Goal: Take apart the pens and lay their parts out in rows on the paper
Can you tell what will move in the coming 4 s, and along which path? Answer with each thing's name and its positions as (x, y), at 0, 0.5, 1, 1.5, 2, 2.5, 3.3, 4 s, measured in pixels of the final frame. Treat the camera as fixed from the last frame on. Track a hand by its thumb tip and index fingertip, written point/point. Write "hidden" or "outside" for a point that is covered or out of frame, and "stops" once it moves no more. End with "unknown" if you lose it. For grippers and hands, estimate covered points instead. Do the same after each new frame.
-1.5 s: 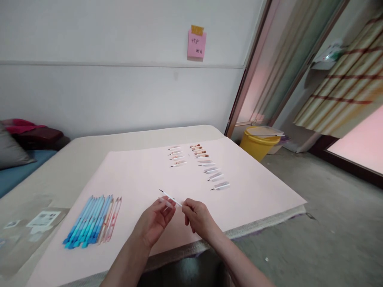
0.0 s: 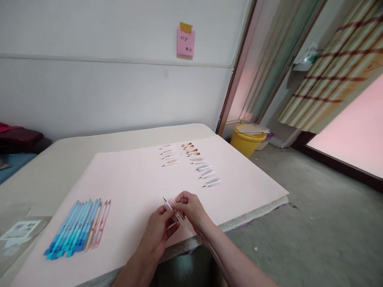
white and pink pen: (171, 208) (168, 208) (164, 206) (163, 205) (171, 206) (173, 206) (172, 203) (171, 200)
left hand: (175, 207)/(176, 207) (171, 206)/(170, 206) (169, 205)/(167, 208) (168, 205)/(167, 206) (165, 202)/(164, 200) stops
right hand: (172, 203)/(177, 203) (173, 204)/(169, 205) (168, 210)/(165, 208) (167, 209)/(164, 206) (177, 211)/(171, 202) (178, 208)/(177, 201) (178, 204)/(177, 199) (177, 206)/(178, 195)

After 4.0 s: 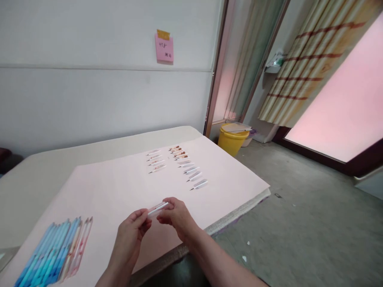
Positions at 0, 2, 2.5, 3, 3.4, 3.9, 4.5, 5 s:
white and pink pen: (157, 209) (162, 173) (164, 173) (161, 174) stops
white pen with pink patterned barrel: (83, 245) (83, 245) (83, 245) (83, 245) (83, 245) (111, 230) (143, 214) (146, 213)
left hand: (149, 212)/(147, 210) (158, 176)/(158, 175) (160, 174)/(159, 176) (151, 199)/(151, 204) (120, 229)/(120, 236) unknown

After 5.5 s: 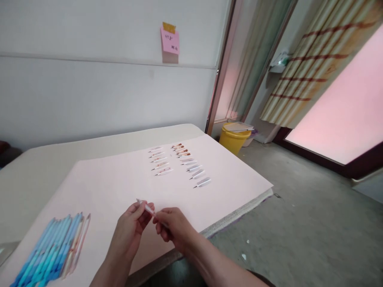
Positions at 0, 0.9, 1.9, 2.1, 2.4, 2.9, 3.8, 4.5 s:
left hand: (145, 203)/(145, 204) (142, 203)/(142, 203) (140, 205)/(140, 205) (139, 206)/(138, 206) (140, 206)/(137, 206) (141, 206)/(142, 204) (136, 205)/(136, 204) (141, 207)/(141, 207)
right hand: (157, 211)/(153, 222) (159, 210)/(159, 215) (157, 211)/(154, 219) (156, 211)/(154, 219) (154, 215)/(154, 219) (160, 208)/(157, 218) (158, 215)/(156, 218) (160, 219)/(153, 220)

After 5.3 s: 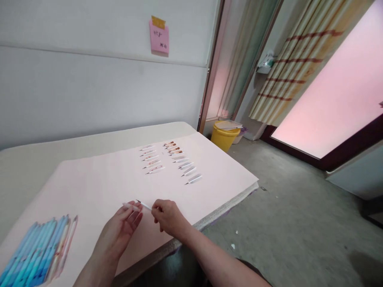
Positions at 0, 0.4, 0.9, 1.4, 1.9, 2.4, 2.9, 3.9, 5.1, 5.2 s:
white pen with pink patterned barrel: (144, 206) (148, 207) (144, 209) (137, 210) (151, 212) (143, 212) (145, 212) (151, 208) (157, 180) (157, 178)
left hand: (133, 207)/(133, 203) (149, 209)/(147, 208) (148, 209)/(146, 210) (137, 210)/(136, 208) (154, 212)/(152, 210) (151, 214)/(148, 213) (150, 212)/(147, 210) (148, 208)/(146, 205) unknown
right hand: (157, 212)/(153, 218) (154, 208)/(152, 212) (149, 212)/(147, 213) (157, 205)/(154, 203) (152, 208)/(154, 206) (149, 211)/(143, 211) (148, 214)/(141, 215) (159, 209)/(154, 206) (154, 231)/(154, 225) (155, 231)/(155, 225)

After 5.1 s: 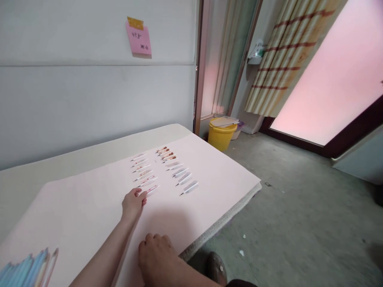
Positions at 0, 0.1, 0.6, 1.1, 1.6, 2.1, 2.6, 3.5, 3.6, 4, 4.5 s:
pale pink pen: (50, 269) (50, 269) (50, 269) (50, 269) (50, 269) (45, 273) (69, 268) (123, 238) stops
right hand: (144, 260)/(144, 252) (144, 260)/(145, 252) (141, 263)/(145, 251) (143, 259)/(144, 252) (145, 257)/(143, 253) (147, 252)/(145, 253) (143, 252)/(143, 253) (124, 252)/(121, 266) (123, 253)/(124, 266) (127, 250)/(128, 263) (125, 246)/(131, 250)

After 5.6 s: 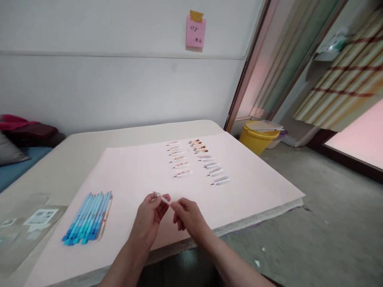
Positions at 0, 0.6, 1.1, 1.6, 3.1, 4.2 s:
left hand: (162, 195)/(161, 196) (163, 195)/(161, 197) (162, 195)/(161, 196) (160, 194)/(158, 195) (160, 195)/(158, 197) (171, 199)/(171, 197)
right hand: (175, 203)/(174, 211) (176, 205)/(175, 210) (177, 204)/(179, 208) (180, 204)/(179, 204) (183, 205)/(182, 204) (183, 203)/(179, 204)

